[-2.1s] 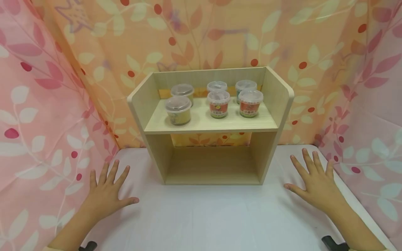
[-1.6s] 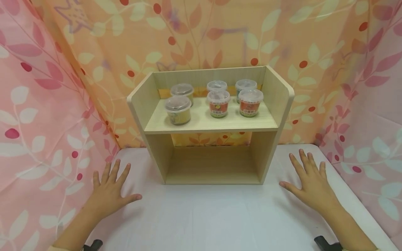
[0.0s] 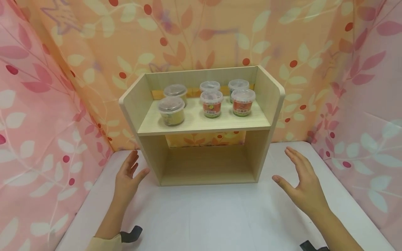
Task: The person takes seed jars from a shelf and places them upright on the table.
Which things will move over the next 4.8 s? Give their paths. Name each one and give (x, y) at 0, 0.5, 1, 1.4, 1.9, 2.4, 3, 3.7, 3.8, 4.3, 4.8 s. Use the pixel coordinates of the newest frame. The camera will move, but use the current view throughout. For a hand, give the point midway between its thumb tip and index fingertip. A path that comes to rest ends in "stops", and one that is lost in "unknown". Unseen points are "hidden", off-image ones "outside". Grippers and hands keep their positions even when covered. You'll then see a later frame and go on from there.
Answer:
seed jar with yellow label: (172, 112) (172, 112) (172, 112) (172, 112) (172, 112) (172, 112) (172, 111) (171, 114) (171, 114) (168, 136) (170, 158)
left hand: (140, 160) (144, 158) (149, 161) (150, 163) stops
right hand: (280, 166) (271, 165) (252, 159) (231, 147) (204, 122) (180, 104) (170, 104) (169, 106) (168, 108) (167, 130) (170, 155)

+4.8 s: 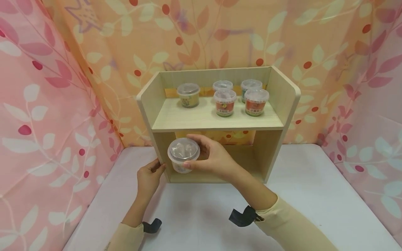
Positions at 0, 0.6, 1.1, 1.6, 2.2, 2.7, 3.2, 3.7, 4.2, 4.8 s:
seed jar with yellow label: (183, 155) (185, 171) (186, 180) (186, 185) stops
right hand: (184, 151) (185, 169) (187, 178) (186, 183) (186, 184) (187, 184) (182, 174) (176, 149) (173, 100) (176, 77)

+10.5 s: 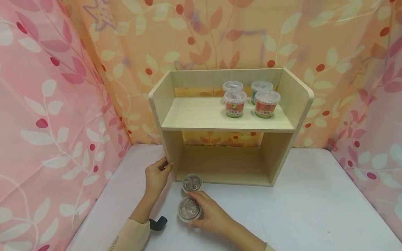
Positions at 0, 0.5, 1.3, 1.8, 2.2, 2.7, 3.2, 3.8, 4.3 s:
seed jar with red label: (235, 103) (235, 103) (235, 103) (235, 103) (235, 103) (237, 104) (234, 106) (234, 116) (227, 150)
right hand: (187, 209) (188, 203) (226, 139) (239, 105) (237, 98) (235, 97) (233, 97) (234, 112) (228, 149)

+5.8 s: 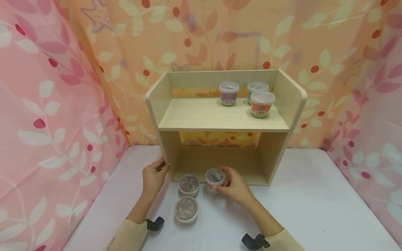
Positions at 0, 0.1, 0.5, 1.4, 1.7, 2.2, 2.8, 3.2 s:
right hand: (216, 180) (215, 182) (215, 185) (218, 179) (220, 177) (218, 152) (223, 82) (228, 80)

